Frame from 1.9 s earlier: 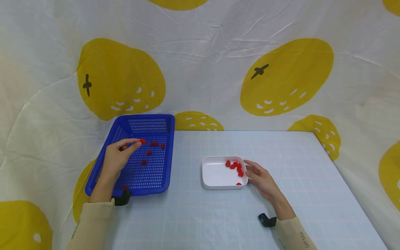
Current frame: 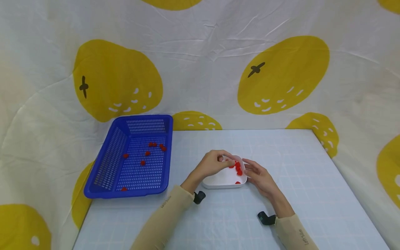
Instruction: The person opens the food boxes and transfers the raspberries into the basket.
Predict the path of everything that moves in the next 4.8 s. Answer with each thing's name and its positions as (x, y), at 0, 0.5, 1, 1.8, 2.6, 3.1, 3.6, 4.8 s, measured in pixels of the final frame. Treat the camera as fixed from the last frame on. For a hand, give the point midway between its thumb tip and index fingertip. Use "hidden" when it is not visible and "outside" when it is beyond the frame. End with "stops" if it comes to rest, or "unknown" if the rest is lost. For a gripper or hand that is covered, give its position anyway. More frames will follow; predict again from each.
red raspberry: (238, 183) (238, 183) (238, 182) (235, 174) (222, 153) (197, 143) (167, 134) (133, 132)
left hand: (234, 162) (238, 182) (238, 185) (235, 177) (222, 155) (196, 145) (165, 136) (129, 132)

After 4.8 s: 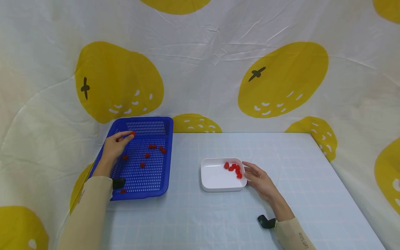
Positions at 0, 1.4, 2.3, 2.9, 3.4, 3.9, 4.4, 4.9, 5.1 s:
red raspberry: (133, 133) (155, 137) stops
left hand: (129, 134) (185, 130) (224, 150) (231, 164) (240, 172) (240, 176) (240, 180) (240, 176) (239, 171)

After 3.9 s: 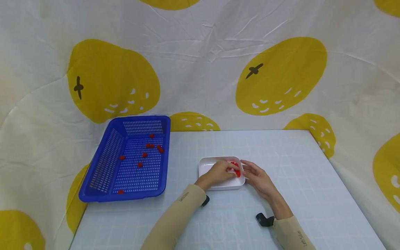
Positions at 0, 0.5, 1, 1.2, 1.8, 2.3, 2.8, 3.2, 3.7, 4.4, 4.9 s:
red raspberry: (238, 174) (237, 177) (236, 171) (234, 168) (228, 159) (222, 156) (206, 152) (183, 148) (147, 146) (144, 164) (144, 164)
left hand: (239, 174) (238, 179) (239, 174) (237, 170) (229, 161) (224, 158) (207, 153) (185, 150) (150, 146) (130, 142) (155, 139)

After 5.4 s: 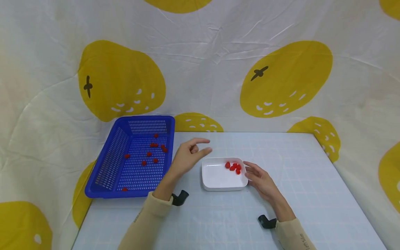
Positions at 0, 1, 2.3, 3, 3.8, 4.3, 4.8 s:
red raspberry: (232, 168) (232, 167) (234, 161) (223, 151) (197, 143) (167, 136) (145, 133)
left hand: (209, 146) (234, 167) (234, 162) (223, 152) (195, 144) (166, 136) (143, 134)

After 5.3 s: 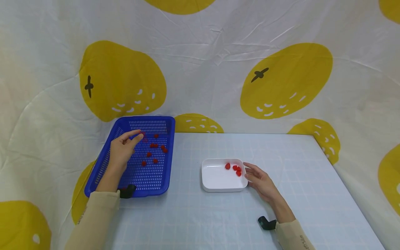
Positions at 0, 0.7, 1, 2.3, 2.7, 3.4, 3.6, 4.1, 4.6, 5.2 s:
red raspberry: (227, 166) (227, 166) (227, 166) (227, 166) (228, 165) (231, 164) (229, 162) (226, 157) (217, 152) (194, 145)
left hand: (139, 133) (153, 131) (187, 132) (230, 166) (229, 168) (230, 166) (229, 165) (225, 160) (216, 154) (192, 148)

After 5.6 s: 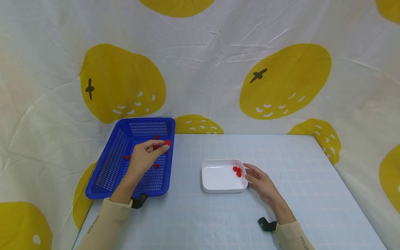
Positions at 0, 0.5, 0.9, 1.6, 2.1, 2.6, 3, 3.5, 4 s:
red raspberry: (168, 142) (147, 139) (156, 148) stops
left hand: (164, 146) (144, 142) (140, 140) (171, 141) (210, 149) (233, 161) (240, 168) (240, 176) (240, 176)

